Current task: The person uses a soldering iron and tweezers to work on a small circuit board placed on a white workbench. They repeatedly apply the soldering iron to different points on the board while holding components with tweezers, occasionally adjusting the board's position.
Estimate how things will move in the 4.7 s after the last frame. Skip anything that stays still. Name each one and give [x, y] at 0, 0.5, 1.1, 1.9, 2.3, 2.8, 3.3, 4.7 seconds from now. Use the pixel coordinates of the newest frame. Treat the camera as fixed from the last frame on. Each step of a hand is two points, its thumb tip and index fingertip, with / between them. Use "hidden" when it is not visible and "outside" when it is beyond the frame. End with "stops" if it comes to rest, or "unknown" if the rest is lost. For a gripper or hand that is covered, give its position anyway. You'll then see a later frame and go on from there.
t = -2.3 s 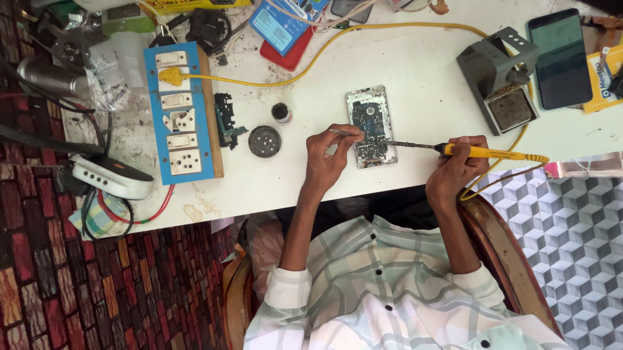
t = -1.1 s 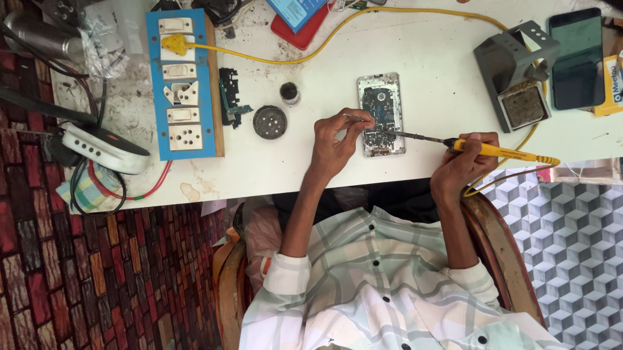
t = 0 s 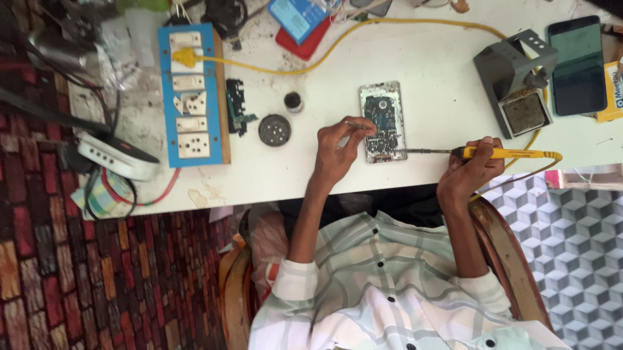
yellow soldering iron: [487, 153] [488, 138] [485, 137] stops
right hand: [490, 137]/[476, 151] [481, 126]/[479, 137] [482, 126]/[480, 132] [478, 127]/[475, 138] stops

